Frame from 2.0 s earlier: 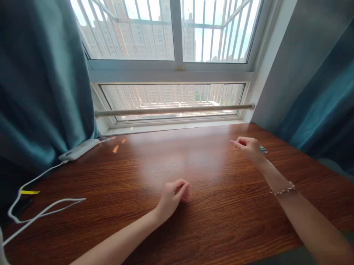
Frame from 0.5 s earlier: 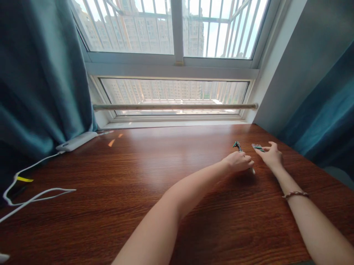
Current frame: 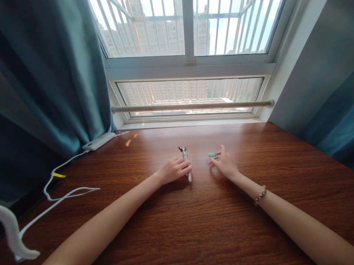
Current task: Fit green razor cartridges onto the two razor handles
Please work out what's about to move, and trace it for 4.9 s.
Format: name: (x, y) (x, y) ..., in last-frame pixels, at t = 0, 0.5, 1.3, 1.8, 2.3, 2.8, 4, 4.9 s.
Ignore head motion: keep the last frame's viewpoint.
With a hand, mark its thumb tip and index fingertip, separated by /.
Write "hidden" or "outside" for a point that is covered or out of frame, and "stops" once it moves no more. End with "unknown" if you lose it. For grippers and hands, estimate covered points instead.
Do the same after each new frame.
white toothbrush: (188, 165) (186, 165) (189, 165) (189, 164) (187, 163) (188, 158) (185, 157) (185, 157)
bunch of spare green razor cartridges: (213, 156) (194, 155) (197, 155) stops
left hand: (186, 170)/(190, 169) (183, 170)/(188, 169) (183, 167)/(185, 166) (183, 168)/(190, 164) (187, 178)/(192, 168) (191, 175)/(194, 175) (190, 257)/(174, 246) (189, 245)/(175, 239)
right hand: (212, 158)/(218, 146) (192, 163)/(195, 156) (188, 172)/(190, 166) (189, 169)/(192, 171) (198, 161)/(198, 149) (198, 160)/(198, 148) (181, 262)/(198, 249) (184, 235)/(197, 241)

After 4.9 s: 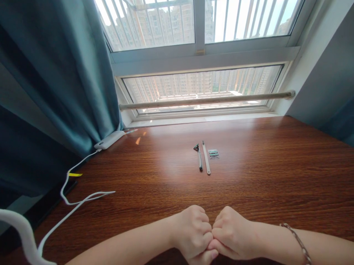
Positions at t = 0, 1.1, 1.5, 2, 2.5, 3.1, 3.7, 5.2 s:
black and silver razor handle: (200, 159) (200, 159) (200, 159) (200, 155) (193, 160) (195, 163) (196, 167) (190, 168)
green and black razor cartridge: (196, 146) (196, 146) (196, 146) (198, 147) (191, 144) (204, 156) (205, 161) (202, 171)
left hand: (216, 253)/(200, 246) (207, 236)/(198, 233) (203, 185)/(194, 200) (191, 168)/(190, 174) (191, 159)/(196, 162) (197, 163)/(202, 171) (198, 165)/(197, 179) (190, 158)/(197, 168)
right hand: (210, 243)/(223, 248) (207, 230)/(218, 238) (206, 184)/(207, 189) (197, 164)/(197, 164) (196, 173)/(200, 179) (205, 166)/(201, 151) (207, 170)/(200, 155) (207, 163)/(209, 160)

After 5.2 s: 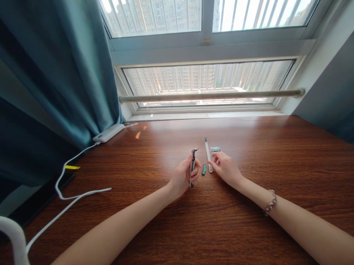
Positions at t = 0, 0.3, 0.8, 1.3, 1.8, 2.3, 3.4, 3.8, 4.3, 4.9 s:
black and silver razor handle: (192, 166) (195, 164) (195, 166) (199, 170) (198, 167) (196, 165) (199, 166) (202, 168) (202, 164) (198, 169)
white toothbrush: (208, 155) (208, 157) (231, 160) (224, 161) (223, 168) (222, 167) (221, 164) (218, 165) (224, 159) (220, 163)
left hand: (193, 156)/(200, 166) (200, 165)/(201, 167) (198, 168)/(201, 166) (200, 174)/(204, 173) (200, 172)/(202, 172) (199, 168)/(201, 167) (201, 166)/(204, 163) (201, 166)/(209, 166) (202, 167)/(207, 168) (200, 164)/(208, 167)
right hand: (210, 161)/(211, 158) (212, 166)/(211, 163) (235, 168)/(233, 169) (234, 170)/(240, 177) (235, 172)/(237, 176) (234, 173)/(237, 176) (233, 173)/(231, 175) (231, 174)/(229, 174) (233, 173)/(234, 177) (232, 174)/(230, 176)

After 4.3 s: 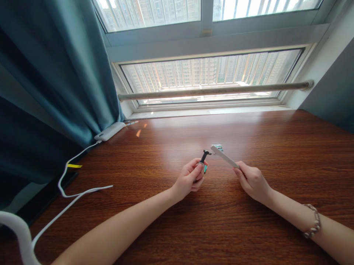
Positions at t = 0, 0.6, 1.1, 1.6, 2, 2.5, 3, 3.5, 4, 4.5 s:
black and silver razor handle: (201, 163) (197, 169) (198, 171) (198, 170) (198, 166) (198, 164) stops
white toothbrush: (226, 158) (222, 161) (222, 160) (224, 162) (226, 159) (225, 160) (227, 158) (224, 158) (222, 165) (224, 161)
left hand: (202, 166)/(207, 167) (200, 163)/(208, 166) (199, 165)/(210, 168) (199, 165)/(209, 167) (200, 165)/(205, 162) (202, 166)/(201, 161) (203, 168)/(203, 163) (202, 168)/(202, 164) (202, 166)/(201, 161) (201, 166)/(200, 164)

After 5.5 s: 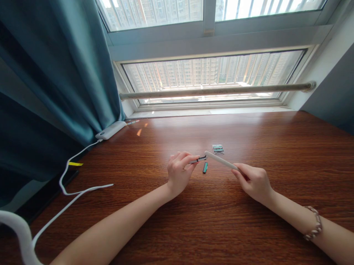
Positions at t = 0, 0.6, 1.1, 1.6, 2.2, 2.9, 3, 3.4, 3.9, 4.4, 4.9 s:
black and silver razor handle: (196, 160) (196, 165) (197, 172) (191, 160) (188, 159) (187, 161) (187, 161) (188, 158) stops
white toothbrush: (222, 160) (221, 163) (220, 162) (229, 150) (226, 152) (226, 154) (227, 154) (217, 179) (183, 164) (190, 171) (194, 174)
left hand: (197, 161)/(198, 160) (198, 159)/(203, 162) (198, 161)/(207, 167) (192, 152)/(198, 158) (191, 155)/(189, 161) (191, 156)/(189, 161) (191, 156)/(189, 161) (215, 179)/(217, 173) (188, 152)/(188, 161) (197, 159)/(199, 168) (205, 166)/(205, 175)
right hand: (234, 172)/(231, 169) (234, 174)/(231, 171) (234, 172)/(230, 169) (238, 164)/(235, 164) (238, 165)/(234, 167) (237, 165)/(234, 169) (236, 165)/(235, 171) (223, 182)/(221, 196) (205, 173)/(206, 165) (203, 176)/(205, 166) (205, 179)/(205, 163)

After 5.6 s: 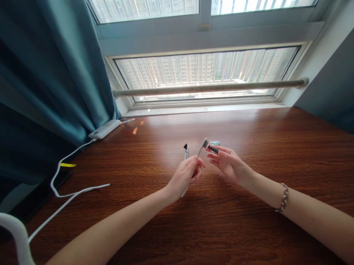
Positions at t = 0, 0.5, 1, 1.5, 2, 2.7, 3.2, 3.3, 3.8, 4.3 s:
white toothbrush: (195, 165) (198, 159) (196, 158) (202, 163) (198, 161) (200, 162) (200, 162) (200, 162) (198, 160) (195, 158)
left hand: (198, 157)/(205, 167) (202, 160)/(202, 170) (200, 159)/(200, 169) (206, 165)/(203, 174) (203, 163)/(200, 171) (204, 164)/(204, 173) (204, 163)/(203, 172) (204, 163)/(203, 172) (202, 163)/(202, 170) (200, 161)/(199, 168)
right hand: (217, 153)/(210, 148) (221, 152)/(214, 146) (220, 152)/(213, 146) (219, 152)/(213, 149) (219, 151)/(214, 147) (216, 153)/(215, 143) (216, 158)/(216, 142) (217, 158)/(216, 143) (216, 160)/(216, 143) (217, 158)/(213, 141)

